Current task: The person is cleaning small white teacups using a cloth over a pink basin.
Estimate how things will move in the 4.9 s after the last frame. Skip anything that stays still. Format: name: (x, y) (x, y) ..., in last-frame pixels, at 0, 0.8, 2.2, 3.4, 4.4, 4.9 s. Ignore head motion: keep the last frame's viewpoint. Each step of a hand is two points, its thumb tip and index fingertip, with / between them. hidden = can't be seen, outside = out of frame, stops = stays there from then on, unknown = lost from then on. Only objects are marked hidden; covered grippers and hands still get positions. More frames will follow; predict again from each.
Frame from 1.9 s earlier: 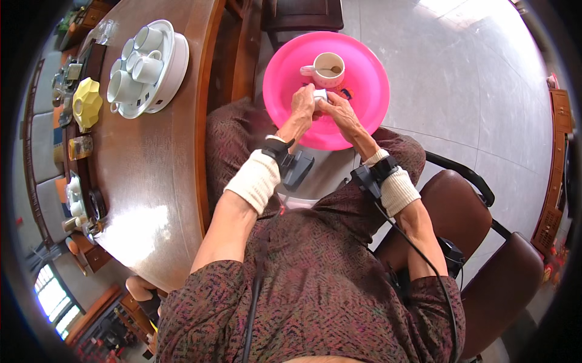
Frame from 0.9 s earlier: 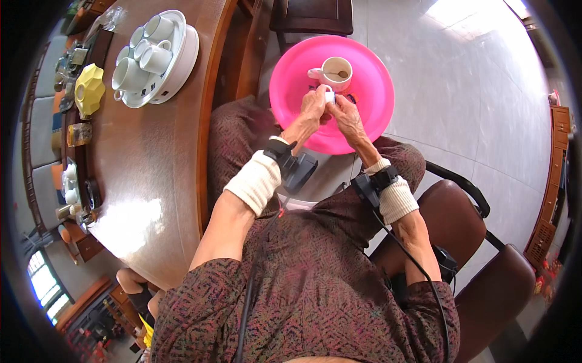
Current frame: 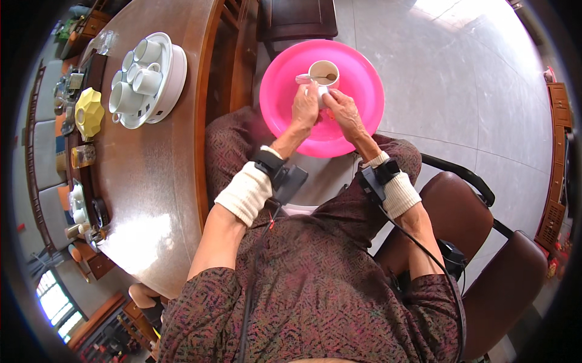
small white handled teacup: (322, 95) (313, 93) (150, 168) stops
small white handled teacup: (146, 81) (146, 81) (146, 79) (313, 111) (317, 108) (318, 106)
left hand: (314, 80)/(317, 86) (318, 96)/(308, 73) (155, 77)/(132, 77) (304, 99)/(314, 101) (320, 93)/(319, 95) (312, 91)/(309, 95)
right hand: (324, 92)/(319, 93) (323, 108)/(318, 100) (315, 102)/(312, 102) (348, 99)/(348, 97) (324, 97)/(320, 104) (320, 98)/(316, 102)

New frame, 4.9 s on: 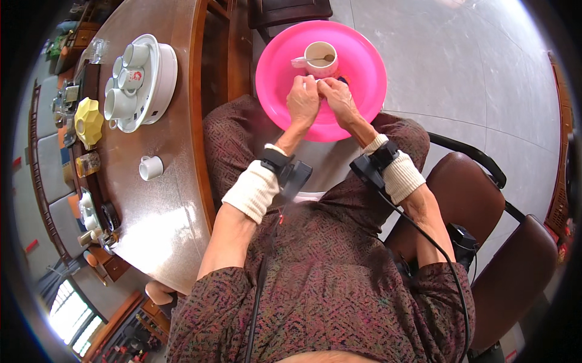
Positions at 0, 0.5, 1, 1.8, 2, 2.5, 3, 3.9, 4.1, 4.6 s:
small white handled teacup: (317, 89) (309, 90) (311, 90) (305, 96) (304, 99) (308, 98) (322, 89) (333, 79) (319, 84) (324, 93)
left hand: (309, 74)/(307, 79) (295, 70)/(300, 73) (298, 78)/(298, 76) (290, 75)/(309, 81) (289, 76)/(310, 81) (299, 76)/(311, 87) (324, 83)/(318, 75) (329, 73)/(318, 73) (310, 70)/(309, 75) (313, 78)/(312, 89)
right hand: (318, 81)/(314, 85) (313, 81)/(309, 84) (312, 80)/(311, 81) (321, 79)/(319, 79) (319, 82)/(317, 81) (339, 80)/(342, 78) (326, 78)/(322, 79) (333, 72)/(325, 75) (319, 81)/(319, 83) (346, 81)/(345, 77)

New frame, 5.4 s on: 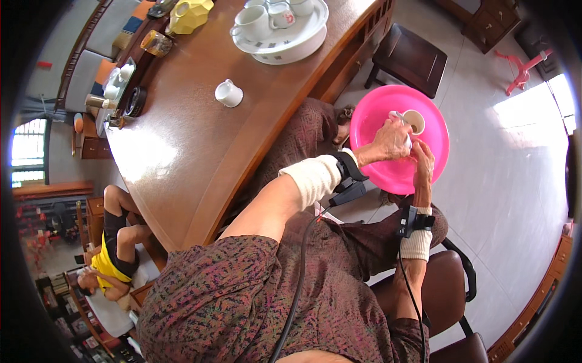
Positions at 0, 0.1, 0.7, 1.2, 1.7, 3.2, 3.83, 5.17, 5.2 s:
small white handled teacup: (406, 139) (410, 138) (377, 94) (293, 80) (259, 82) hidden (253, 85) stops
white teacup with red logo: (281, 15) (281, 15) (281, 15) (281, 15) (281, 15) hidden (391, 144) (397, 137) (399, 137)
left hand: (405, 143)/(404, 128) (409, 142)/(411, 130) (374, 96)/(376, 79) (299, 80)/(296, 64) (266, 85)/(263, 68) (302, 16)/(281, 0) (393, 129)/(394, 136) (397, 124)/(396, 131) (399, 124)/(396, 130)
right hand: (416, 140)/(413, 136) (415, 141)/(413, 137) (409, 142)/(406, 137) (344, 77)/(341, 73) (275, 79)/(271, 67) (353, 76)/(351, 69) (405, 146)/(404, 145) (399, 139)/(396, 135) (401, 138)/(397, 134)

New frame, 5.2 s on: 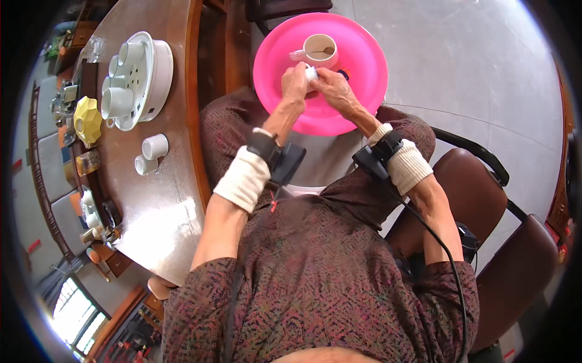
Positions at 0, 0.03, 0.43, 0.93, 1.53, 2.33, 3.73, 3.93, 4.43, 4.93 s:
white teacup with red logo: (311, 74) (313, 73) (314, 73) (306, 76) (295, 79) (318, 79) (310, 89) (321, 77) (318, 73) (314, 69)
left hand: (303, 62)/(309, 69) (303, 62)/(308, 67) (321, 71)/(308, 59) (325, 70)/(312, 64) (277, 52)/(302, 60) (321, 61)/(320, 64) (304, 70)/(311, 76) (319, 69)/(318, 72) (327, 69)/(322, 67) (310, 62)/(301, 60)
right hand: (312, 76)/(308, 74) (313, 75)/(309, 72) (325, 64)/(315, 66) (323, 63)/(317, 71) (339, 53)/(332, 50) (322, 76)/(322, 80) (312, 83)/(310, 83) (324, 65)/(318, 72) (325, 63)/(320, 72) (321, 67)/(315, 68)

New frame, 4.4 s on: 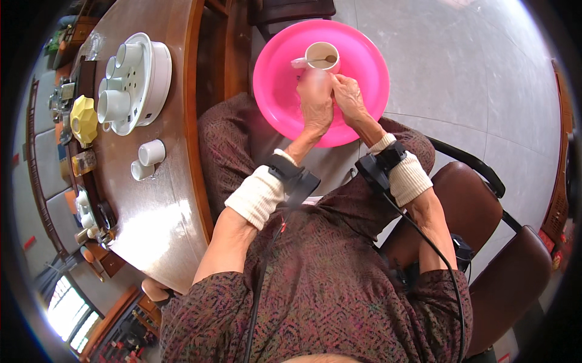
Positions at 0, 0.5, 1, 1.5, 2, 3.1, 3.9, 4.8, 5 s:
white teacup with red logo: (321, 82) (317, 78) (334, 90) (321, 96) (322, 91) (248, 64) (158, 177) (155, 187) (155, 187)
left hand: (330, 79)/(326, 76) (314, 70)/(304, 67) (322, 85)/(316, 86) (323, 93)/(310, 84) (321, 84)/(319, 79) (257, 64)/(246, 49) (169, 177)/(153, 164) (121, 118)/(119, 119) (114, 123)/(113, 126)
right hand: (328, 72)/(323, 80) (324, 76)/(318, 77) (336, 87)/(334, 82) (349, 75)/(350, 74) (346, 69)/(339, 67) (274, 47)/(275, 36) (153, 156)/(152, 147) (150, 93)/(150, 90) (146, 95)/(146, 91)

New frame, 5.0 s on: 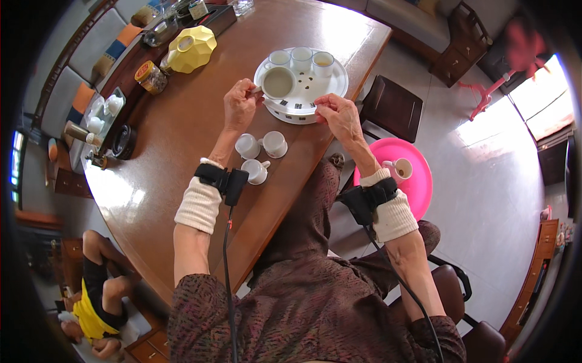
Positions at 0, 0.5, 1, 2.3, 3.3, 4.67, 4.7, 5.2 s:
large white tea pitcher mug: (277, 83) (359, 134) (378, 186) (377, 168) hidden (375, 168) stops
small tea-stained white cup: (323, 64) (323, 64) (323, 64) (323, 64) (323, 63) (413, 197) (410, 197) (408, 186)
pair of small white cups: (291, 60) (291, 60) (291, 60) (291, 60) (294, 60) (389, 197) (387, 196) (383, 193)
left hand: (257, 88)/(256, 89) (345, 132)/(340, 133) (374, 185)/(373, 185) (385, 153)/(382, 148) (297, 67)/(298, 57) (386, 200)/(386, 199) (385, 199)/(384, 198) (380, 193)/(379, 191)
right hand: (320, 105)/(315, 101) (388, 139)/(381, 132) (393, 192)/(390, 187) (378, 179)/(379, 176) (330, 78)/(325, 66) (409, 197)/(410, 199) (407, 197)/(408, 199) (405, 186)/(406, 183)

